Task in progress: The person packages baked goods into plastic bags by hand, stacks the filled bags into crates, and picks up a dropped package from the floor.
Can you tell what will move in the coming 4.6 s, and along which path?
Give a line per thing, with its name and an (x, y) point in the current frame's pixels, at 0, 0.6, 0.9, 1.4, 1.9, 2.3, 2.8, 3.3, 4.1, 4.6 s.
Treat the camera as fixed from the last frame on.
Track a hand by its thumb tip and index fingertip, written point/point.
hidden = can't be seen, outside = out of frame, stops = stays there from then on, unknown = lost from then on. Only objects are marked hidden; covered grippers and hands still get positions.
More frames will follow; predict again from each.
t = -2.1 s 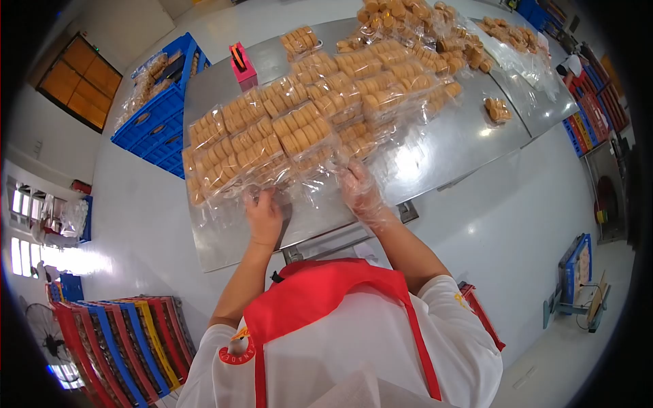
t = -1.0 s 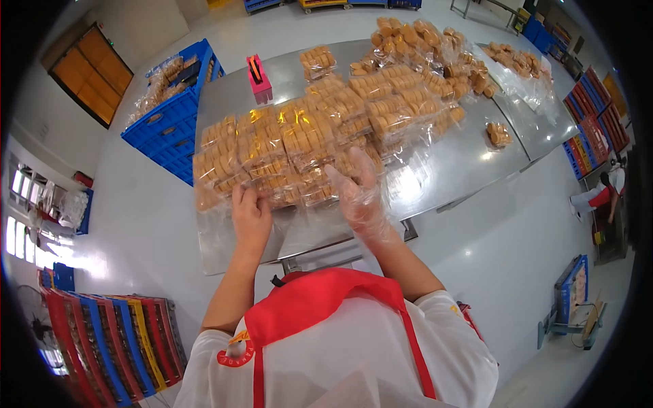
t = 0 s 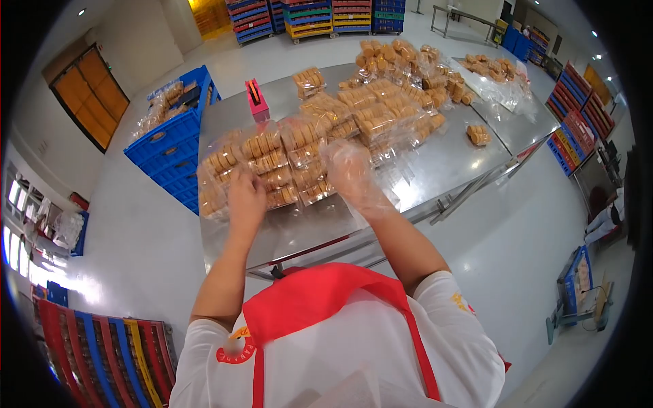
bunch of bagged biscuits: (255, 163) (252, 169) (252, 170) (250, 161) (250, 145) (253, 142) (247, 141) (251, 141) stops
bunch of bagged biscuits: (314, 153) (315, 164) (313, 163) (308, 168) (301, 170) (306, 168) stops
small bunch of biscuit bags: hidden hidden hidden (311, 119) (311, 119) (311, 119) (320, 134) (313, 125) (311, 112) (326, 119)
left hand: (256, 180)/(254, 182) (237, 134)/(236, 141) (237, 138)/(236, 141) (237, 139)/(234, 140) (233, 142)/(233, 141) stops
right hand: (326, 156)/(327, 154) (312, 126)/(312, 124) (308, 127)/(307, 125) (316, 146)/(310, 139) (322, 162)/(317, 149) (315, 106)/(316, 105) (292, 126)/(298, 121) (338, 137)/(317, 135) (322, 104)/(319, 107) (320, 101)/(318, 103)

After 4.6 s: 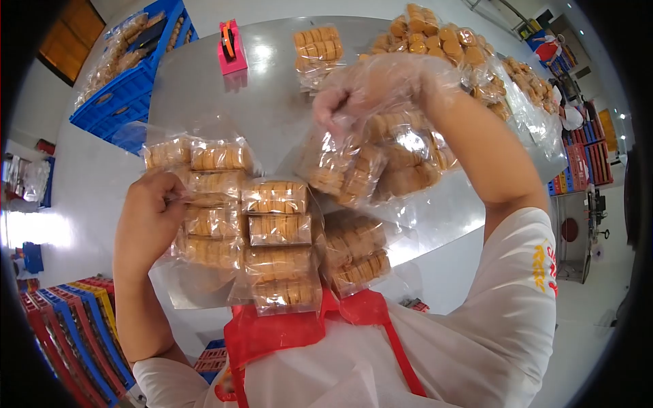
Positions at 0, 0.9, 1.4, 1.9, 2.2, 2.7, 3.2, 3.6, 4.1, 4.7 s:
bunch of bagged biscuits: (209, 202) (204, 203) (202, 221) (204, 219) (202, 221) (206, 218) (204, 230) (199, 283) outside outside
bunch of bagged biscuits: (294, 245) (294, 245) (294, 245) (294, 259) (291, 261) (292, 261) (298, 250) (311, 250) (324, 297) (342, 354)
small bunch of biscuit bags: (342, 168) (345, 189) (345, 189) hidden hidden hidden hidden hidden hidden hidden
left hand: (174, 202)/(172, 195) (178, 198)/(174, 191) (179, 210)/(176, 205) (176, 207)/(172, 196) (173, 203)/(176, 198) (177, 203)/(177, 197) (172, 204)/(176, 204) (148, 273)/(147, 262) unknown
right hand: (339, 133)/(335, 139) (393, 193)/(373, 159) (339, 285)/(288, 283) (332, 295)/(271, 289) (350, 308)/(283, 304) (343, 309)/(308, 302) (329, 284)/(341, 271) (336, 251)/(333, 244) unknown

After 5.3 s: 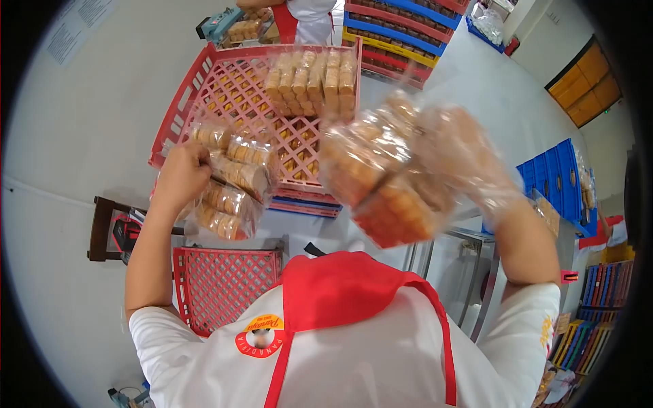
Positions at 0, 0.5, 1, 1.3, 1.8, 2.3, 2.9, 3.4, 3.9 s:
bunch of bagged biscuits: (233, 178) (229, 132) (251, 118) (267, 122) (268, 120) (253, 123) stops
bunch of bagged biscuits: (386, 173) (303, 116) (291, 114) (310, 124) (306, 110) (313, 128) stops
left hand: (203, 166)/(204, 161) (207, 108)/(210, 107) (237, 95)/(238, 94) (252, 96)/(253, 94) (251, 102)/(254, 87) (333, 62)/(323, 43) (521, 308)/(520, 305) (521, 346)/(519, 344) (514, 337)/(511, 337)
right hand: (427, 136)/(425, 128) (307, 66)/(309, 67) (291, 70)/(293, 75) (303, 80)/(306, 85) (322, 92)/(323, 84) (438, 287)/(449, 282) (496, 362)/(501, 374) (504, 361)/(510, 377) (495, 365)/(509, 370)

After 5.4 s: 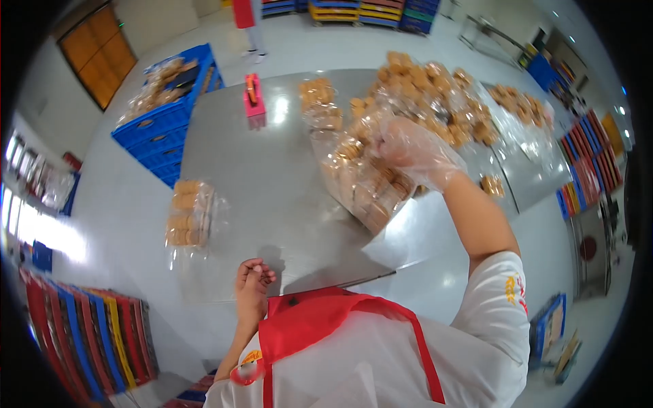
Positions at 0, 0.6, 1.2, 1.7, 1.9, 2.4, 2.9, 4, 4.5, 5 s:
stack of bagged biscuits: (367, 178) (370, 167) (368, 169) (353, 201) (324, 282) outside hidden outside outside outside
left hand: (257, 267)/(259, 260) (314, 281)/(314, 275) (329, 305)/(326, 300) (325, 377)/(321, 374) (334, 407)/(329, 405) outside outside outside outside outside
right hand: (385, 146)/(387, 147) (401, 130)/(398, 129) (386, 139)/(374, 130) (371, 176)/(367, 176) (319, 322)/(315, 327) unknown

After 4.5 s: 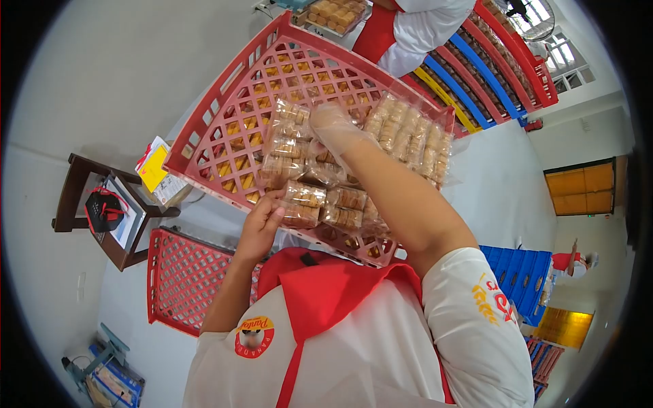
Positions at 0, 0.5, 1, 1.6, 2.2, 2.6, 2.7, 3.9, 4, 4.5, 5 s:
stack of bagged biscuits: (301, 148) (297, 140) (307, 140) (319, 137) (327, 138) (326, 136) (325, 136) (332, 141) stops
clear bag of biscuits: hidden hidden hidden (308, 108) (319, 102) (319, 104) (318, 103) (308, 116) (306, 120) (308, 100) (306, 94)
left hand: (281, 210)/(283, 209) (242, 158)/(251, 154) (284, 115)/(290, 121) (288, 86)/(297, 93) (309, 78)/(306, 84) (317, 93)/(316, 89) (316, 90)/(314, 86) (315, 100)/(316, 92) (316, 105)/(315, 99) (295, 72)/(293, 79) (282, 85)/(285, 89)
right hand: (320, 134)/(319, 124) (319, 123)/(320, 122) (329, 134)/(327, 128) (447, 268)/(446, 263) (406, 352)/(402, 352) (383, 352)/(382, 353) (382, 346)/(382, 347) (387, 325)/(386, 327) (386, 323)/(385, 324) (386, 317)/(385, 319) (382, 313)/(382, 314)

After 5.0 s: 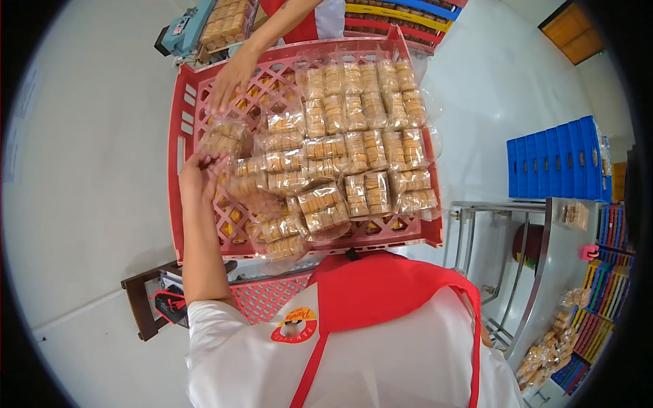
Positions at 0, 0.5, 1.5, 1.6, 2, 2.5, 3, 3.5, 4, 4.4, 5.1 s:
pair of biscuit bags: (573, 215) (573, 215) (573, 215) (573, 215) (573, 215) (575, 218) (582, 295) (556, 347) (547, 343) (552, 330) (545, 325)
left hand: (202, 151)/(206, 153) (208, 151)/(213, 151) (546, 299)/(549, 292) (557, 297)/(560, 292) (585, 214)/(577, 194) (574, 213)/(570, 213) (600, 293)/(599, 293) (565, 353)/(567, 350) (547, 349)/(569, 322) (558, 344)/(563, 330) (555, 355)/(571, 332)
right hand: (442, 273)/(444, 273) (440, 272)/(438, 273) (515, 349)/(512, 347) (523, 356)/(520, 353) (527, 358)/(523, 356) (527, 359)/(524, 358) (526, 356)/(524, 355) (528, 357)/(527, 355) (544, 365)/(554, 348) (563, 347)/(564, 328) (552, 320)/(543, 314)

